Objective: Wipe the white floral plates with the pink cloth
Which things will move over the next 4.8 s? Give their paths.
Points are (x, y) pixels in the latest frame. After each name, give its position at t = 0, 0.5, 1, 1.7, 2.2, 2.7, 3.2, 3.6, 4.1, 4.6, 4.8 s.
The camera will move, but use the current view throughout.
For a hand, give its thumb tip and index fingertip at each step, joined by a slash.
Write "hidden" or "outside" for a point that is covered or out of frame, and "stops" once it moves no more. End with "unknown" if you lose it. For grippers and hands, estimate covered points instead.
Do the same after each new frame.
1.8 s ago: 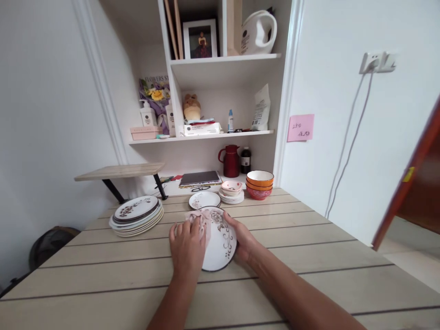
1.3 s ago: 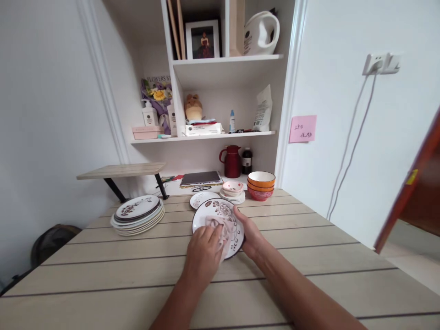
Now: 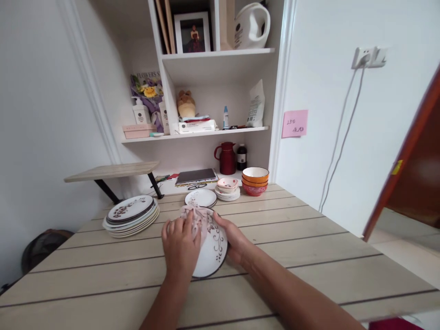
white floral plate with dark rim: (203, 242) (212, 226) (203, 246) (207, 236) (203, 246) (209, 234) (205, 240) (208, 235) (209, 236) (206, 239) (210, 232)
pink cloth: (195, 221) (214, 229) (196, 221) (215, 229) (193, 221) (201, 224) (195, 226) (198, 223) (200, 226) (195, 225) (201, 225)
left hand: (197, 226)/(194, 212) (214, 239)/(217, 221) (196, 227)/(194, 213) (211, 243)/(218, 220) (191, 227)/(187, 211) (200, 237)/(202, 215) (195, 231)/(192, 216) (196, 234)/(193, 214) (198, 237)/(197, 216) (195, 233)/(191, 216) (200, 237)/(198, 216)
right hand: (213, 212)/(201, 220) (226, 204)/(214, 210) (210, 216)/(199, 224) (218, 210)/(208, 218) (209, 218)/(199, 224) (218, 213)/(208, 217) (214, 216)/(205, 222) (217, 213)/(207, 218) (218, 214)/(207, 218) (216, 214)/(206, 220) (219, 211)/(209, 215)

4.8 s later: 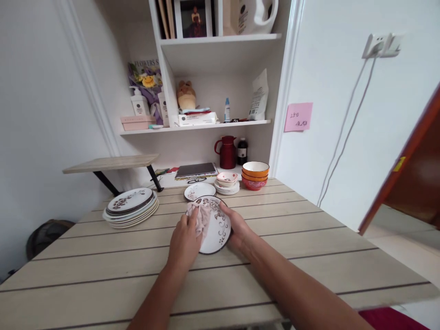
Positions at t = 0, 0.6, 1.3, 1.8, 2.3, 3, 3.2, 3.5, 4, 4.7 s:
white floral plate with dark rim: (208, 225) (212, 221) (207, 223) (216, 212) (211, 218) (212, 217) (209, 221) (208, 222) (224, 206) (209, 219)
pink cloth: (199, 218) (202, 216) (217, 211) (206, 209) (224, 221) (226, 215) (221, 210) (209, 201) (212, 205) (209, 199)
left hand: (198, 229)/(197, 209) (195, 224)/(203, 208) (215, 212)/(222, 205) (204, 212)/(208, 202) (222, 229)/(228, 213) (226, 227)/(236, 223) (223, 223)/(232, 218) (212, 212)/(219, 204) (215, 217)/(222, 208) (208, 212)/(215, 202)
right hand: (218, 204)/(208, 208) (222, 201)/(212, 206) (222, 199)/(210, 205) (231, 193)/(218, 199) (227, 196)/(214, 205) (227, 196)/(217, 208) (224, 197)/(215, 208) (225, 198)/(211, 205) (241, 191)/(228, 193) (226, 197)/(212, 204)

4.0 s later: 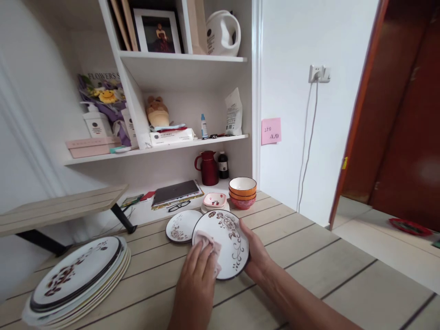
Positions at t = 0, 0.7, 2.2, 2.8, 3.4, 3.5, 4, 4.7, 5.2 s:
white floral plate with dark rim: (220, 245) (205, 273) (218, 247) (209, 261) (213, 251) (219, 243) (208, 265) (209, 262) (222, 242)
pink cloth: (207, 250) (202, 242) (205, 251) (228, 260) (195, 246) (204, 251) (214, 249) (229, 265) (209, 252)
left hand: (214, 269)/(219, 253) (202, 262)/(209, 244) (209, 270)/(215, 250) (229, 282)/(237, 260) (204, 262)/(206, 243) (210, 267)/(214, 247) (213, 271)/(222, 249) (229, 292)/(241, 268) (215, 271)/(222, 251)
right hand: (237, 221)/(222, 226) (222, 235)/(205, 246) (235, 224)/(220, 228) (227, 230)/(213, 245) (231, 226)/(216, 230) (236, 223)/(221, 225) (224, 233)/(208, 243) (227, 231)/(212, 244) (240, 218)/(224, 220)

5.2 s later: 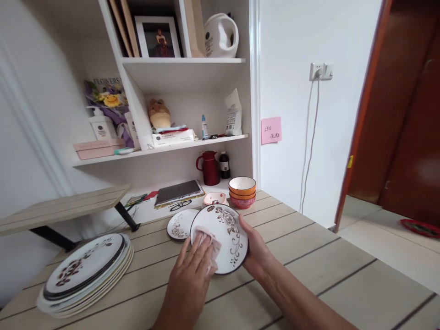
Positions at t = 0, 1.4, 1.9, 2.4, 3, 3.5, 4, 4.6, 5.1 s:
white floral plate with dark rim: (219, 239) (217, 243) (206, 262) (204, 271) (220, 239) (216, 245) (209, 261) (215, 249) (204, 268)
pink cloth: (206, 248) (203, 247) (197, 245) (214, 252) (217, 254) (202, 246) (216, 252) (196, 248) (208, 250)
left hand: (212, 267)/(218, 248) (210, 268)/(214, 244) (207, 267)/(206, 241) (222, 284)/(223, 250) (218, 281)/(229, 259) (210, 264)/(212, 243) (217, 277)/(225, 255) (202, 262)/(206, 245) (212, 266)/(218, 245)
right hand: (236, 216)/(221, 219) (233, 220)/(219, 222) (222, 234)/(207, 243) (219, 235)/(204, 247) (238, 216)/(221, 220) (232, 220)/(217, 223) (224, 229)/(209, 240) (230, 224)/(215, 229) (220, 235)/(206, 245)

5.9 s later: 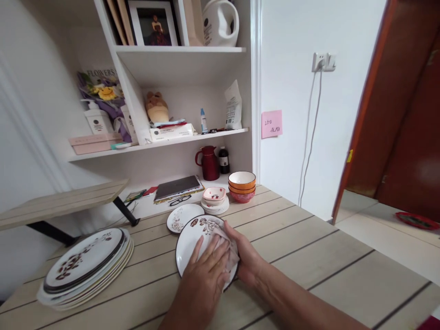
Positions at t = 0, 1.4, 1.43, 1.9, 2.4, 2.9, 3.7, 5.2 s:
white floral plate with dark rim: (207, 255) (203, 264) (203, 263) (220, 233) (205, 257) (202, 265) (213, 243) (209, 250)
pink cloth: (221, 251) (200, 237) (197, 237) (209, 245) (220, 250) (213, 248) (196, 241) (194, 237)
left hand: (225, 274)/(235, 252) (205, 253)/(208, 232) (203, 251)/(205, 231) (216, 263)/(222, 244) (224, 273)/(232, 250) (215, 265)/(222, 241) (203, 253)/(205, 234) (207, 257)/(205, 232)
right hand: (223, 223)/(209, 236) (218, 228)/(202, 238) (218, 228)/(203, 237) (236, 212)/(222, 215) (222, 225)/(207, 237) (219, 229)/(202, 241) (228, 218)/(212, 223) (224, 221)/(209, 227)

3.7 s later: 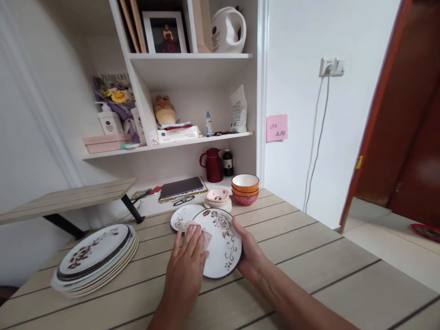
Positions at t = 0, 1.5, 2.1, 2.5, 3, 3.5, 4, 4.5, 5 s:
white floral plate with dark rim: (214, 243) (211, 250) (211, 249) (219, 235) (209, 253) (221, 233) (207, 258) (205, 263) (218, 240)
pink cloth: (198, 239) (197, 236) (227, 251) (208, 239) (222, 248) (208, 241) (198, 240) (213, 246) (225, 254)
left hand: (204, 252)/(208, 234) (208, 255)/(207, 231) (232, 285)/(237, 252) (214, 260)/(217, 237) (228, 276)/(230, 246) (218, 264)/(217, 238) (211, 261)/(206, 233) (225, 276)/(223, 241) (233, 285)/(239, 254)
right hand: (230, 219)/(214, 224) (226, 222)/(211, 227) (227, 222)/(211, 232) (237, 212)/(220, 215) (225, 223)/(209, 234) (238, 213)/(222, 214) (222, 229)/(208, 236) (220, 230)/(206, 239) (235, 215)/(218, 222)

